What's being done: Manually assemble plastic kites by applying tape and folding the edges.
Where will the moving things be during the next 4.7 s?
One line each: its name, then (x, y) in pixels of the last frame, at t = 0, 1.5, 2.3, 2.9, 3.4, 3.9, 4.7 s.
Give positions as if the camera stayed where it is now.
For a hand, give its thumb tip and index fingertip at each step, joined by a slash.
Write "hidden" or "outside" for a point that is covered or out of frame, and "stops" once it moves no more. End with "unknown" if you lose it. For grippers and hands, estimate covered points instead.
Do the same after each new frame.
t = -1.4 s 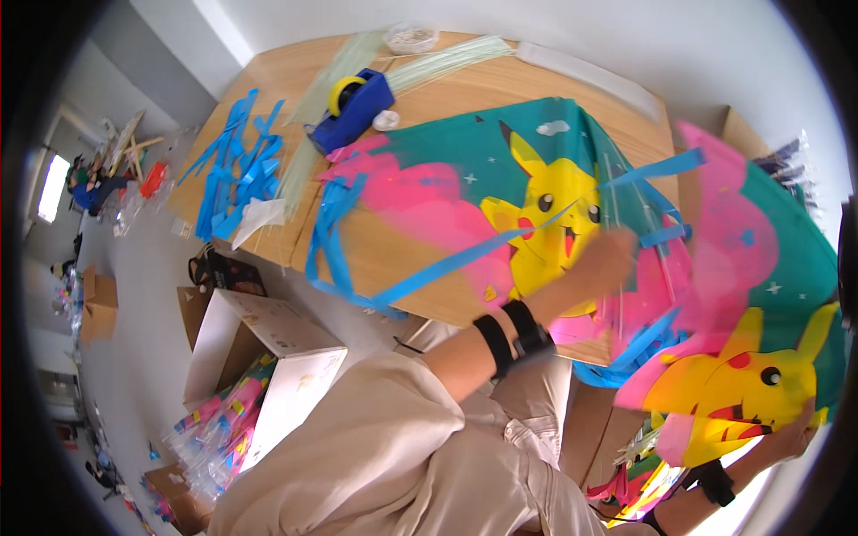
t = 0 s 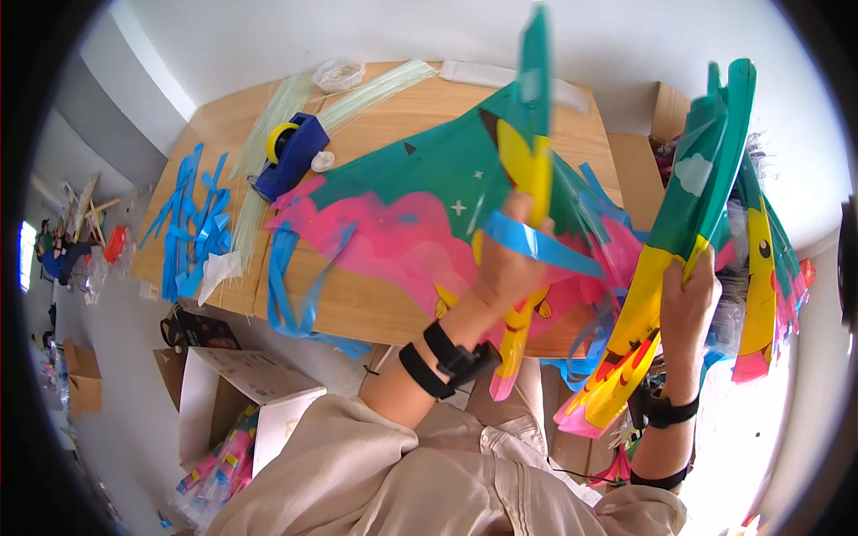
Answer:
bunch of folded Pikachu kites: (664, 268) (703, 337) (646, 380) (716, 368) (688, 356) (671, 344) (675, 363)
Pikachu plastic kite: (530, 221) (689, 332) hidden hidden hidden hidden hidden
Pikachu plastic kite: (463, 214) (493, 233) (606, 290) (706, 360) (677, 349) (659, 340) hidden
Pikachu plastic kite: hidden hidden (449, 196) (490, 230) (493, 229) (487, 223) (603, 300)
left hand: (550, 224)/(537, 209) (493, 201)/(482, 199) (646, 344)/(664, 287) (521, 214)/(513, 212) (507, 205)/(506, 203) (497, 187)/(489, 183) (658, 369)/(686, 312)
right hand: (681, 260)/(687, 255) (755, 324)/(749, 332) (697, 289)/(694, 297) (793, 368)/(791, 372) (768, 346)/(775, 347) (752, 325)/(763, 321) (718, 306)/(716, 301)

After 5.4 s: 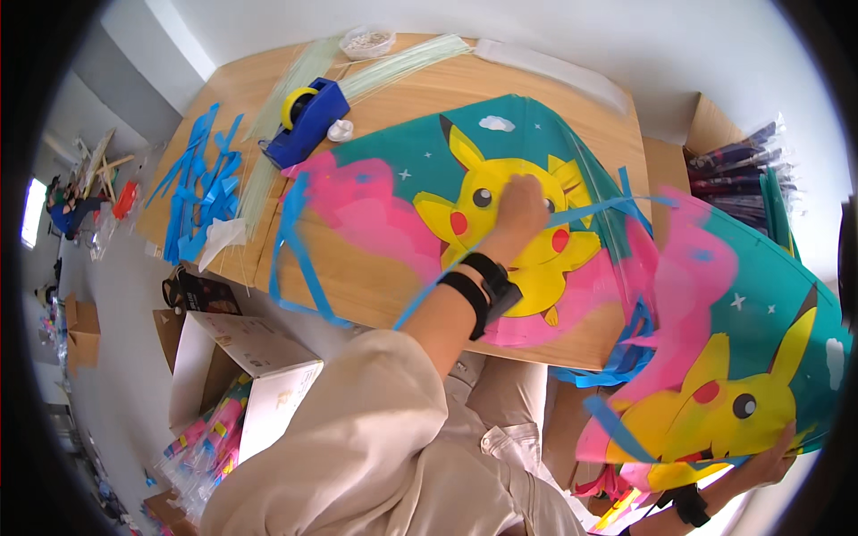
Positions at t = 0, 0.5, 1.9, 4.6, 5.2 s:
bunch of folded Pikachu kites: (724, 395) (711, 379) (697, 437) (773, 296) (774, 302)
Pikachu plastic kite: (724, 382) (710, 367) (704, 434) hidden hidden
Pikachu plastic kite: (509, 221) (522, 227) (421, 213) stops
left hand: (539, 198)/(533, 193) (526, 189)/(513, 181) (540, 263)/(530, 264) (588, 271)/(603, 247) (597, 273)/(611, 248)
right hand: (796, 422)/(788, 431) (787, 389)/(785, 400) (769, 458)/(768, 460) (777, 276)/(784, 266) (714, 268)/(727, 249)

